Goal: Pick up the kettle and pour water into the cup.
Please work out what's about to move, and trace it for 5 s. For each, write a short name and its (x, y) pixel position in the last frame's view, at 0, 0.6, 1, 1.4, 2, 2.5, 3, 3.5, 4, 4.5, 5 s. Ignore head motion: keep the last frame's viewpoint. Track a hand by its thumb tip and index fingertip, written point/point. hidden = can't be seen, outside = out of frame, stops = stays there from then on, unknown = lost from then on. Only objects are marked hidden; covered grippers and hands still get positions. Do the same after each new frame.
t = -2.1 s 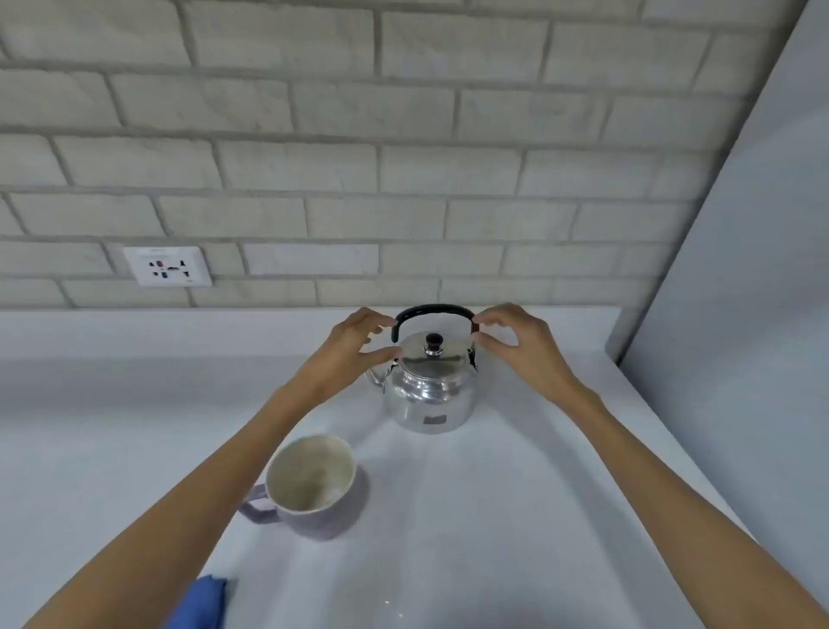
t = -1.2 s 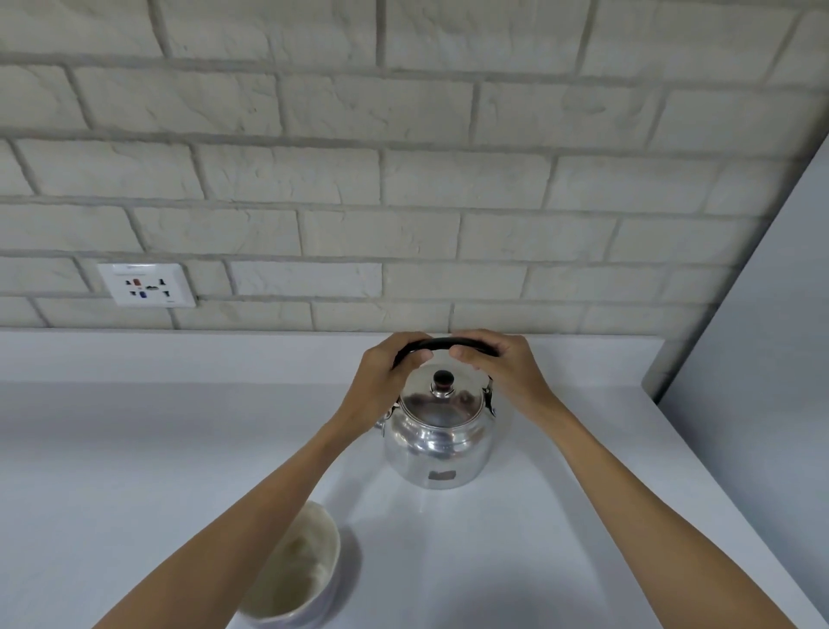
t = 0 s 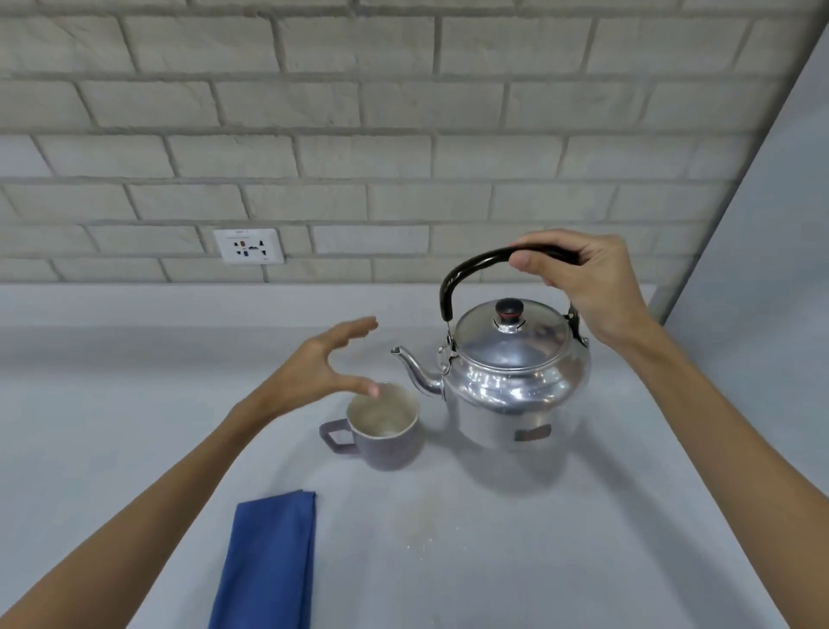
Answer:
silver kettle with black handle: (514, 375) (506, 406) (513, 397) (523, 391) (532, 385) (540, 379) (541, 373) (541, 370) (540, 368) (507, 389) (504, 362)
left hand: (383, 393)/(381, 321) (389, 452)/(381, 378) (389, 451)/(382, 379) (389, 452)/(382, 379) (391, 451)/(382, 380) (391, 452)/(382, 379) (390, 452)/(383, 380) (390, 453)/(383, 381) (390, 454)/(383, 380) (386, 427)/(357, 336) (456, 270)/(455, 233)
right hand: (516, 256)/(513, 243) (472, 320)/(470, 306) (464, 317)/(464, 301) (471, 308)/(469, 294) (468, 302)/(467, 288) (469, 300)/(467, 286) (465, 297)/(464, 282) (461, 294)/(459, 279) (456, 296)/(455, 281) (495, 284)/(491, 271) (525, 255)/(520, 243)

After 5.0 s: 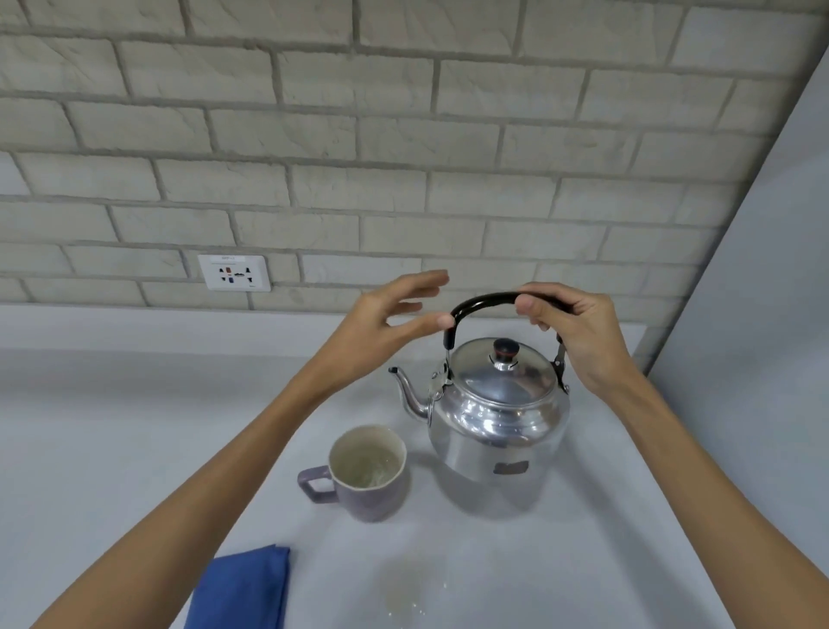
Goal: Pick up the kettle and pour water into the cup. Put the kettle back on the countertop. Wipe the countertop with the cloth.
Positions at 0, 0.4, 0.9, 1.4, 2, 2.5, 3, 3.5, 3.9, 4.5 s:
silver kettle with black handle: (499, 412) (487, 416) (472, 400) (462, 389) stops
folded blue cloth: (241, 597) (241, 597) (241, 597) (241, 597) (241, 597) (241, 597) (241, 597) (241, 597) (264, 628) (354, 620)
left hand: (451, 317)/(450, 276) (472, 336)/(475, 315) (461, 332)/(464, 317) (453, 327)/(455, 314) (450, 323)/(451, 308) (455, 323)/(441, 277) (345, 498)/(358, 474) outside/(246, 591) outside outside
right hand: (522, 302)/(517, 289) (503, 333)/(500, 321) (486, 326)/(486, 318) (476, 322)/(476, 314) (471, 320)/(472, 310) (511, 298)/(518, 277) (405, 488)/(395, 483) (280, 567)/(285, 544) (249, 575)/(273, 546) (334, 547)/(340, 542)

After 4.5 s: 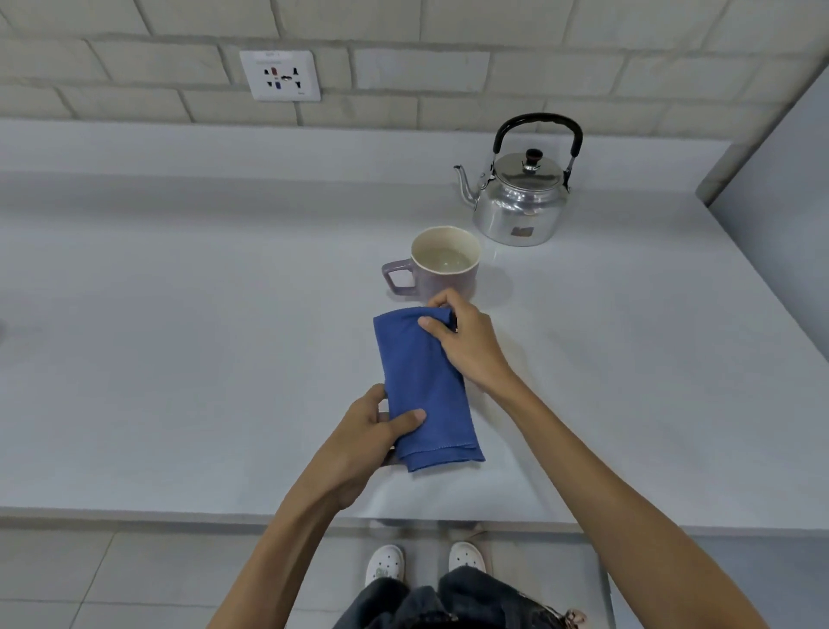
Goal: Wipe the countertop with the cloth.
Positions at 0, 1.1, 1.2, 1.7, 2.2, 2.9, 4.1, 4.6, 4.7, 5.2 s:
folded blue cloth: (427, 386) (512, 385) (496, 382) (527, 449) (518, 366) (580, 359) (379, 430) (383, 430) (377, 426) (337, 401)
left hand: (423, 410)/(421, 390) (374, 367)/(374, 340) (375, 368)/(373, 339) (399, 377)/(374, 337) (400, 378)/(374, 336) (399, 377)/(374, 336) (328, 375)/(330, 350) (367, 466)/(350, 459) (360, 460)/(346, 475) (334, 428)/(284, 385)
right hand: (425, 317)/(429, 314) (474, 354)/(472, 319) (457, 350)/(455, 316) (493, 412)/(476, 376) (481, 337)/(476, 304) (544, 328)/(544, 296) (337, 412)/(361, 352) (361, 365)/(367, 358) (354, 359)/(358, 356) (325, 323)/(314, 309)

